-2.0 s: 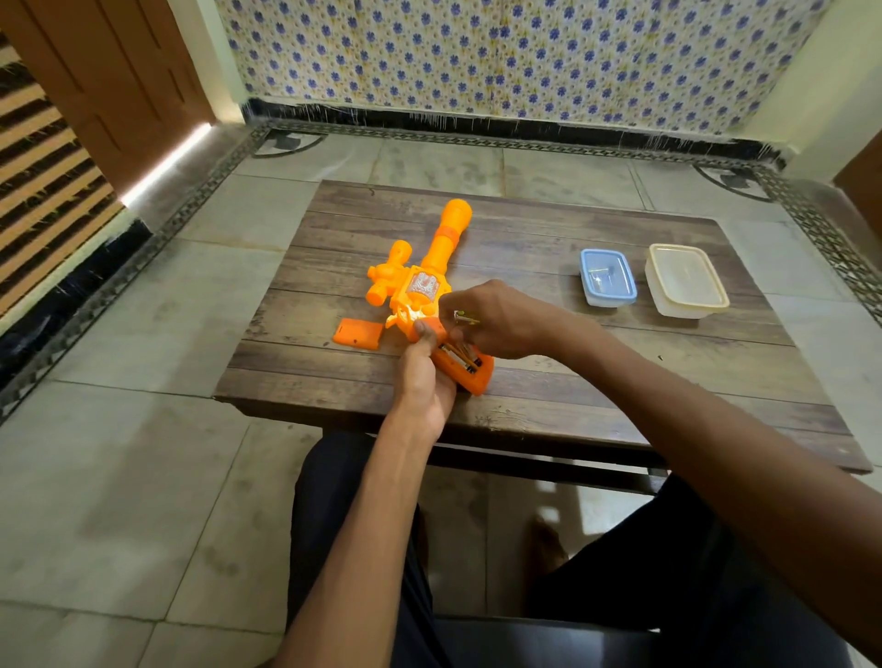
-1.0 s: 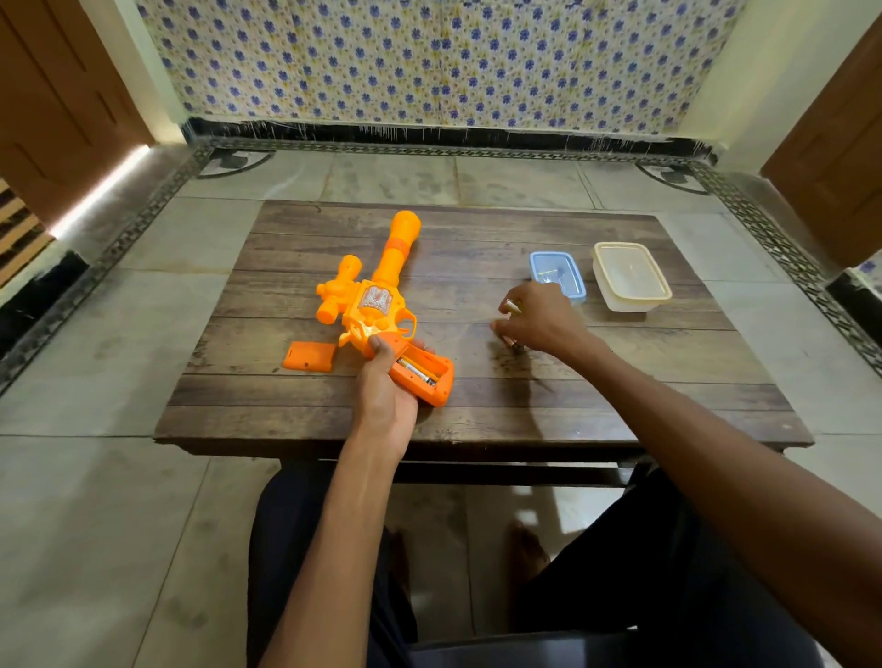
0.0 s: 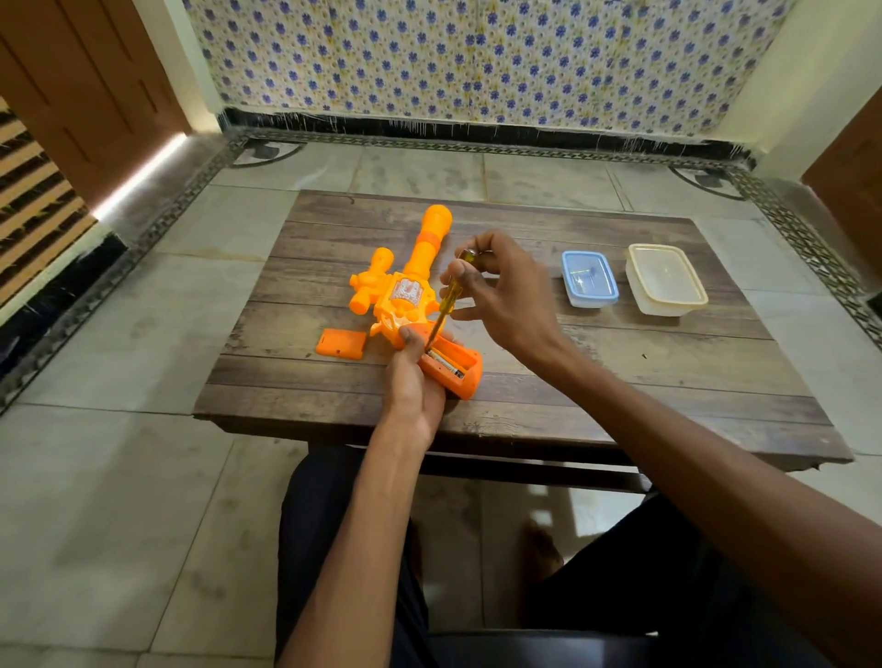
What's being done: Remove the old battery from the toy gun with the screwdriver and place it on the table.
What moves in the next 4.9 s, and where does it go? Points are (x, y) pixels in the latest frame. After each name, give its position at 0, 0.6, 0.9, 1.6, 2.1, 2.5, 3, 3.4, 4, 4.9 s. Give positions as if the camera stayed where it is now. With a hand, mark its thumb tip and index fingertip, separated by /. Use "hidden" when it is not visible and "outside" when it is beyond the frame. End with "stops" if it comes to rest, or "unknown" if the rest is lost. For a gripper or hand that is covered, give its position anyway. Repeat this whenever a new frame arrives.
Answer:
orange toy gun: (407, 299) (407, 298) (405, 302) (409, 300) (414, 302) (411, 301) (412, 299) (411, 300) (413, 300) (445, 209)
yellow screwdriver: (449, 298) (437, 296) (413, 296) (461, 334) (448, 331) (473, 327) (582, 281) (562, 309) (530, 318) (488, 366)
copper and black AA battery: (446, 364) (449, 365) (452, 367) (448, 366) (457, 367) (450, 361) (553, 318) (558, 337) stops
left hand: (415, 321)/(440, 321) (420, 323)/(443, 329) (425, 325)/(442, 329) (414, 327)/(439, 318) (420, 329)/(446, 324) (418, 326)/(441, 321) (418, 326)/(442, 325) (417, 325)/(437, 321) (419, 325)/(440, 322) (474, 280)/(444, 258)
right hand: (454, 259)/(466, 255) (440, 260)/(440, 255) (397, 254)/(391, 260) (462, 352)/(436, 346) (442, 341)/(442, 346) (451, 365)/(463, 346) (554, 304)/(561, 297) (549, 329)/(557, 312) (520, 326)/(504, 331) (480, 315)/(450, 313)

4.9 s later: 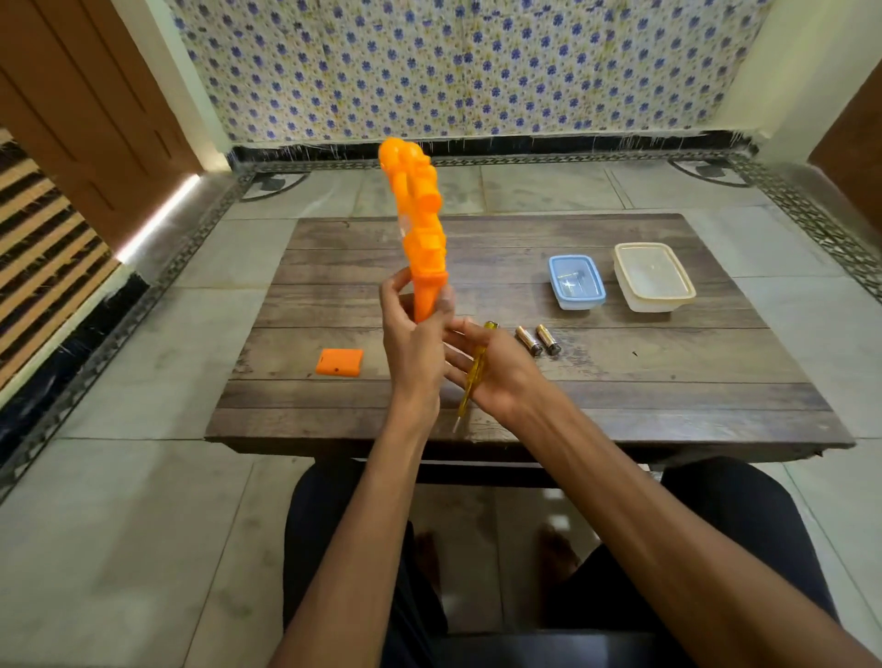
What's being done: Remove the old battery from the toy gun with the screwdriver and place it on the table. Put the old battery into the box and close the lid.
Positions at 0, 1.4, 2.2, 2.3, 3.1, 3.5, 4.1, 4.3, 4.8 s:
orange toy gun: (420, 227) (402, 307) (398, 319) (396, 321) stops
yellow screwdriver: (474, 372) (587, 314) (478, 354) (477, 355) (631, 364) (650, 375) stops
large white plastic box: (652, 281) (652, 281) (652, 281) (652, 281) (652, 281) (652, 281) (653, 277) (671, 248) (544, 336)
cream translucent lid: (655, 271) (655, 271) (655, 271) (655, 271) (655, 271) (655, 271) (654, 269) (671, 244) (543, 333)
left hand: (451, 291)/(422, 273) (417, 340)/(417, 328) (421, 354)/(420, 364) (421, 354)/(421, 373) (569, 374)/(559, 363) (570, 370)/(568, 364) (583, 350)/(588, 346) (585, 325)/(589, 321) (532, 304)/(529, 297)
right hand: (463, 324)/(435, 323) (549, 326)/(564, 327) (449, 398)/(457, 368) (447, 398)/(455, 363) (630, 369)/(622, 359) (624, 372)/(616, 351) (681, 301)/(677, 298) (717, 272)/(704, 263) (592, 298)/(581, 292)

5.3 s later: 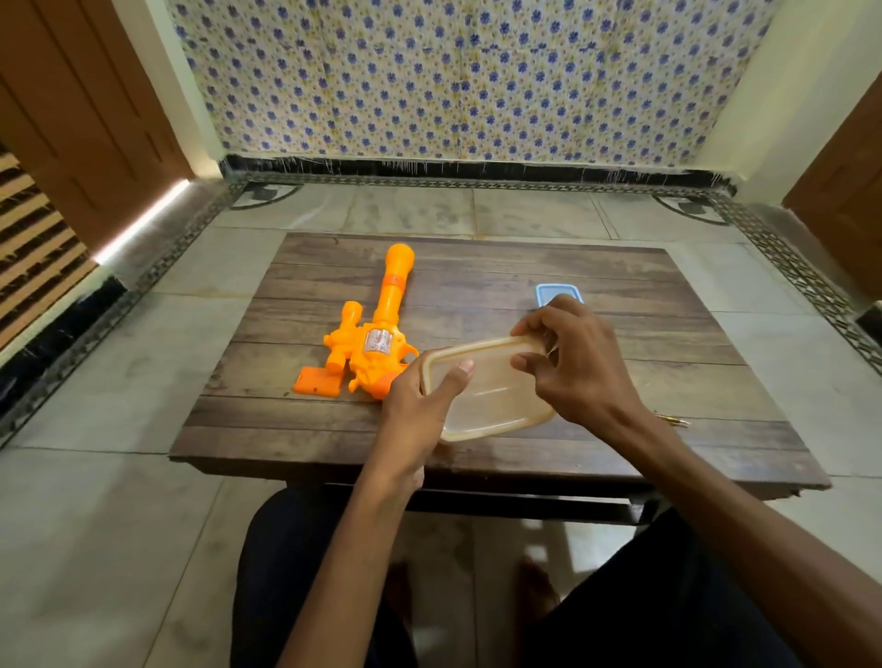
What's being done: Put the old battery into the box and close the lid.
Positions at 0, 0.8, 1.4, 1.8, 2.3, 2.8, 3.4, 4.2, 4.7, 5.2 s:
copper and black AA battery: (534, 367) (534, 367) (534, 367) (534, 367) (534, 367) (534, 367) hidden hidden hidden (489, 384)
copper and black AA battery: (545, 363) (545, 363) (545, 363) (545, 363) (545, 363) (545, 363) hidden hidden hidden (479, 360)
large white plastic box: (485, 393) (488, 402) (496, 388) (460, 368) (493, 383) (514, 402) (449, 374) (446, 369) (446, 375) (494, 373)
cream translucent lid: (488, 388) (494, 398) (500, 385) (498, 368) (649, 327) (664, 352) stops
left hand: (470, 357)/(469, 351) (464, 364)/(508, 370) (457, 358)/(497, 354) (420, 346)/(461, 339) (456, 361)/(493, 357) (480, 375)/(518, 372) (413, 352)/(450, 339) (403, 349)/(443, 338) (421, 360)/(463, 349) (460, 360)/(500, 350)
right hand: (513, 360)/(514, 335) (503, 360)/(519, 354) (522, 334)/(526, 331) (542, 318)/(545, 318) (672, 339)/(677, 333) (674, 386)/(679, 382) (508, 356)/(525, 348) (511, 360)/(506, 356) (455, 333)/(451, 324) (536, 301)/(525, 302)

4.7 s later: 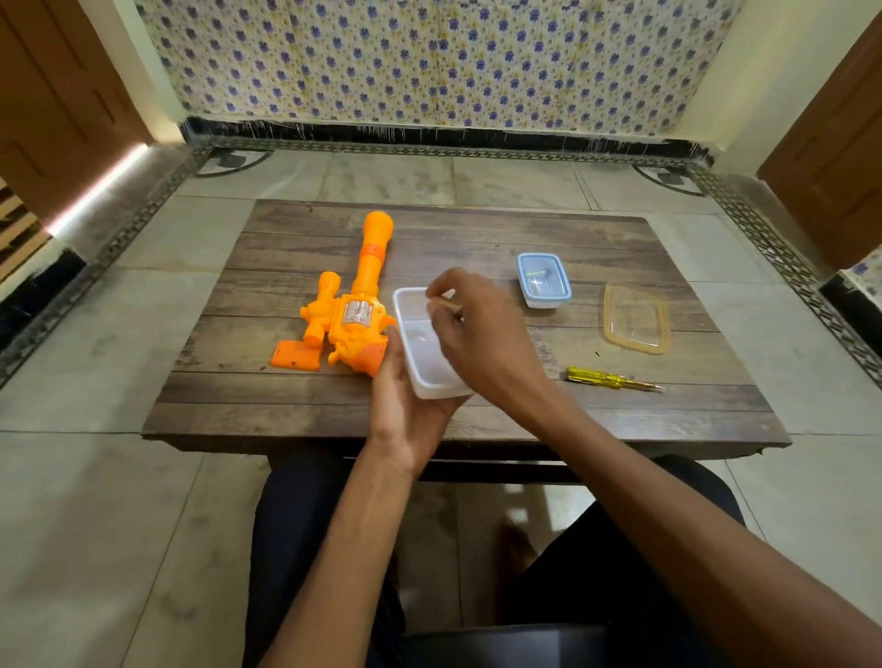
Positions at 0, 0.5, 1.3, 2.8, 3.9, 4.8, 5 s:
copper and black AA battery: hidden (448, 360) (495, 361) hidden hidden hidden hidden
copper and black AA battery: hidden (472, 354) (517, 367) hidden hidden hidden hidden
copper and black AA battery: hidden (462, 330) (502, 344) hidden hidden hidden hidden
large white plastic box: (427, 344) (476, 341) (500, 347) (470, 340) (575, 343) (642, 337) (634, 326)
cream translucent lid: (637, 318) (637, 318) (625, 305) (477, 329) (581, 338) (644, 333) (636, 322)
left hand: (402, 329)/(444, 317) (442, 328)/(482, 318) (468, 339)/(502, 337) (451, 324)/(456, 308) (535, 307)/(534, 313) (635, 250)/(610, 301) (639, 238)/(599, 286)
right hand: (436, 301)/(432, 291) (517, 267)/(507, 268) (602, 323)/(617, 329) (524, 346)/(509, 322) (641, 273)/(598, 327) (704, 282)/(655, 318) (687, 308)/(668, 318)

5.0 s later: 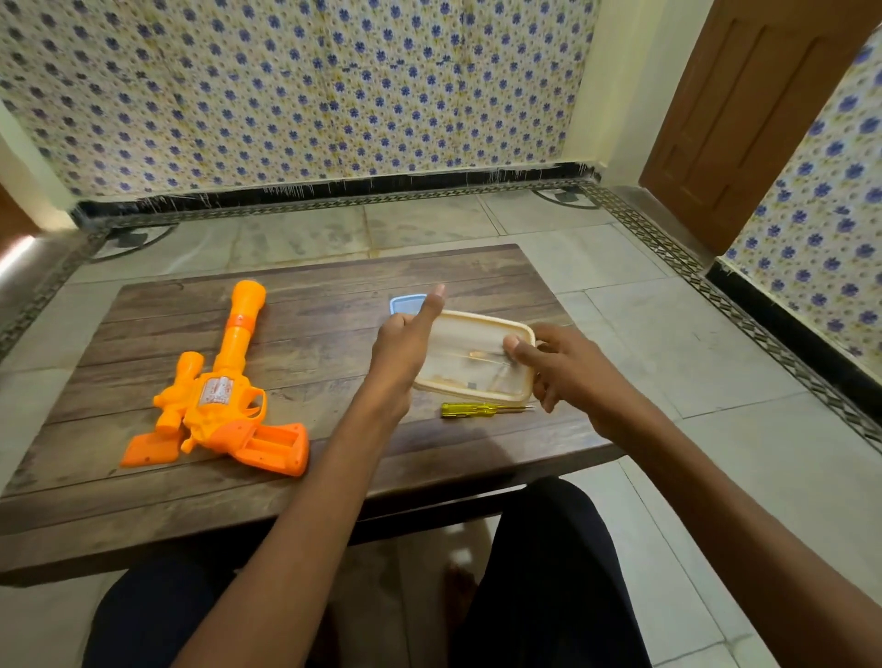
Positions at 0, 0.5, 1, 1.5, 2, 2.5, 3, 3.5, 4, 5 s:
large white plastic box: (471, 359) (505, 312) (501, 303) stops
cream translucent lid: (473, 355) (506, 306) (502, 295) stops
small white plastic box: (407, 307) (407, 307) (407, 307) (412, 322) (377, 362) (367, 385) (367, 396) (368, 394) (362, 386) (322, 369)
blue plastic lid: (407, 303) (407, 303) (407, 303) (412, 315) (377, 358) (368, 379) (369, 392) (369, 388) (366, 381) (409, 318)
bunch of AA batteries: hidden hidden hidden (413, 323) (382, 370) (375, 388) (375, 398) (375, 396) (367, 389) (324, 378)
left hand: (451, 279)/(442, 325) (418, 331)/(419, 331) (395, 335)/(398, 330) (373, 341)/(379, 335) (372, 338)/(364, 329) (360, 357)/(366, 356) (353, 362)/(397, 371) (356, 367)/(393, 374) (349, 360)/(376, 358) (296, 357)/(325, 348)
right hand: (511, 335)/(506, 345) (530, 330)/(524, 332) (544, 328)/(545, 316) (430, 326)/(430, 338) (400, 326)/(391, 327) (378, 358)/(374, 340) (366, 365)/(353, 344) (360, 368)/(350, 332) (378, 373)/(391, 346) (452, 327)/(439, 327)

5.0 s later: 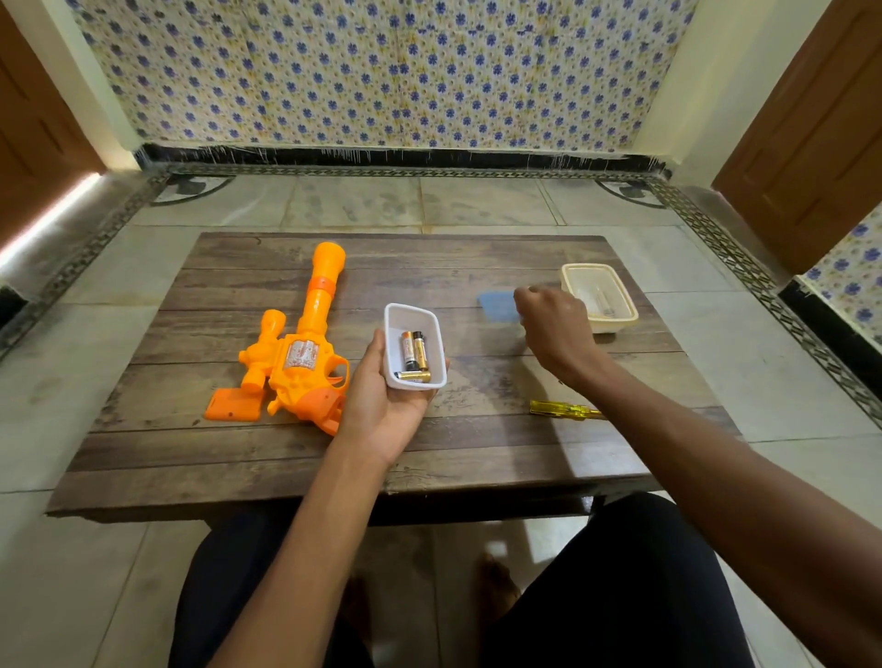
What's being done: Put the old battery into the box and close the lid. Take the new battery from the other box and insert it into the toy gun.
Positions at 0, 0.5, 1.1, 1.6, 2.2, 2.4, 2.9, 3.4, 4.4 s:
small white plastic box: (415, 347) (419, 347) (483, 310) (440, 326) (450, 317) (455, 316) (448, 306) (442, 312) (442, 312)
bunch of AA batteries: (413, 357) (419, 356) (468, 361) (510, 366) hidden hidden hidden (394, 424) (362, 429)
left hand: (389, 331)/(416, 326) (391, 334)/(417, 323) (489, 299)/(457, 273) (405, 303)/(437, 308) (441, 329)/(433, 321) (440, 307)/(448, 314) (398, 330)/(402, 326) (302, 367)/(308, 361) (310, 396)/(325, 397)
right hand: (546, 319)/(533, 318) (485, 307)/(468, 310) (461, 314)/(439, 313) (490, 329)/(475, 340) (482, 352)/(476, 341) (486, 328)/(485, 326) (467, 323)/(461, 316) (373, 432)/(381, 385) (360, 432)/(367, 387)

